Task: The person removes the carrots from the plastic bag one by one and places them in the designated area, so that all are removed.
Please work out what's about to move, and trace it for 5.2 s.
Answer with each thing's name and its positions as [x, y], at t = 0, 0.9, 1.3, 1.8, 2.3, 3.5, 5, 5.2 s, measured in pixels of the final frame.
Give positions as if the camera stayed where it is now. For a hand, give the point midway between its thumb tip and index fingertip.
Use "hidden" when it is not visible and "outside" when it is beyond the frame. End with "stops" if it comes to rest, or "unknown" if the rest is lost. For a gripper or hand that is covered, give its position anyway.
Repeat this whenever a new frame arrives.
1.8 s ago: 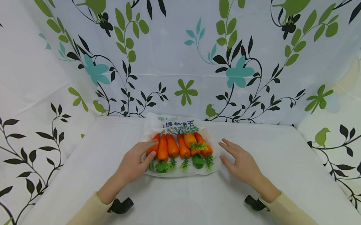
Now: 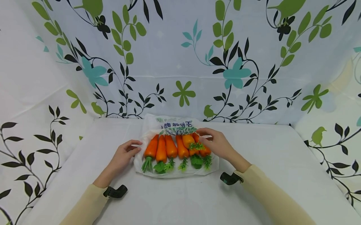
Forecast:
light orange carrot with feathery leaves: [188, 141] [188, 141] [188, 142] [189, 141] [191, 141] [202, 143] [232, 142] [233, 144]
right hand: [194, 135] [184, 142] [182, 144] [183, 145] [187, 146] [205, 149] [234, 147] [235, 149]

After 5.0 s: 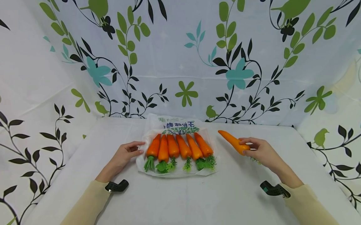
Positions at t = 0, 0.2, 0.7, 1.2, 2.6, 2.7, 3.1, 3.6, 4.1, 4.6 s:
light orange carrot with feathery leaves: [234, 142] [236, 144] [236, 149] [233, 149] [234, 146] stops
right hand: [237, 147] [237, 149] [236, 152] [235, 152] [237, 148] [238, 147] [234, 144] [224, 143] [214, 144] [205, 145]

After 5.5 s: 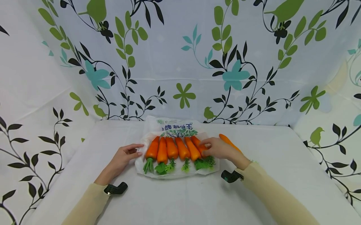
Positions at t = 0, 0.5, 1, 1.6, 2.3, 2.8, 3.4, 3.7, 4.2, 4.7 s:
dark orange carrot with feathery leaves: [200, 146] [199, 147] [200, 147] [201, 145] [211, 140] [220, 141] [235, 140] [242, 140] [248, 141] [247, 144]
right hand: [197, 149] [196, 153] [198, 152] [199, 149] [212, 145] [222, 147] [236, 147] [243, 146] [247, 146] [246, 149]

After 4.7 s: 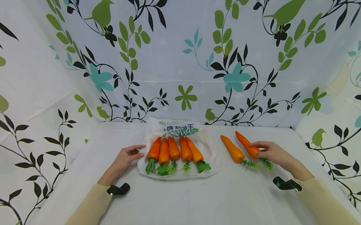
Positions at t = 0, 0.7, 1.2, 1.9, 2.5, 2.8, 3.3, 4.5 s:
right hand: [248, 150] [243, 152] [244, 150] [249, 146] [251, 144] [250, 142] [235, 140] [195, 153]

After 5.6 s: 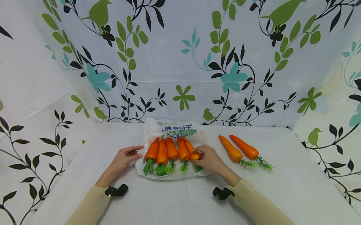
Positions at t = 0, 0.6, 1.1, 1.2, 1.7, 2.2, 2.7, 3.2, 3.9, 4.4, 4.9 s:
orange carrot with broad leaves: [192, 150] [195, 146] [209, 143] [213, 142] [235, 142] [253, 142] [254, 143] [249, 146] [249, 147] [252, 147] [252, 147]
right hand: [189, 157] [193, 153] [210, 150] [214, 149] [235, 148] [251, 147] [255, 146] [251, 151] [251, 151] [257, 147] [248, 144]

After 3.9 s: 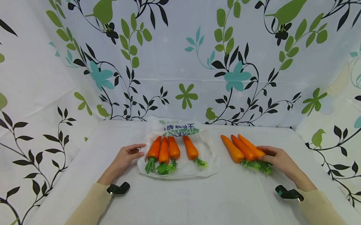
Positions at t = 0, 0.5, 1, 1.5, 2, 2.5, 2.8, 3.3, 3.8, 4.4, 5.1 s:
orange carrot with feathery leaves: [191, 148] [191, 148] [191, 148] [191, 148] [191, 148] [191, 148] [191, 148] [189, 149] [190, 148] [193, 149] [206, 152]
right hand: [254, 151] [260, 147] [250, 144] [226, 144] [208, 145] [195, 146] [191, 148] [185, 152] [185, 153] [188, 152] [205, 157]

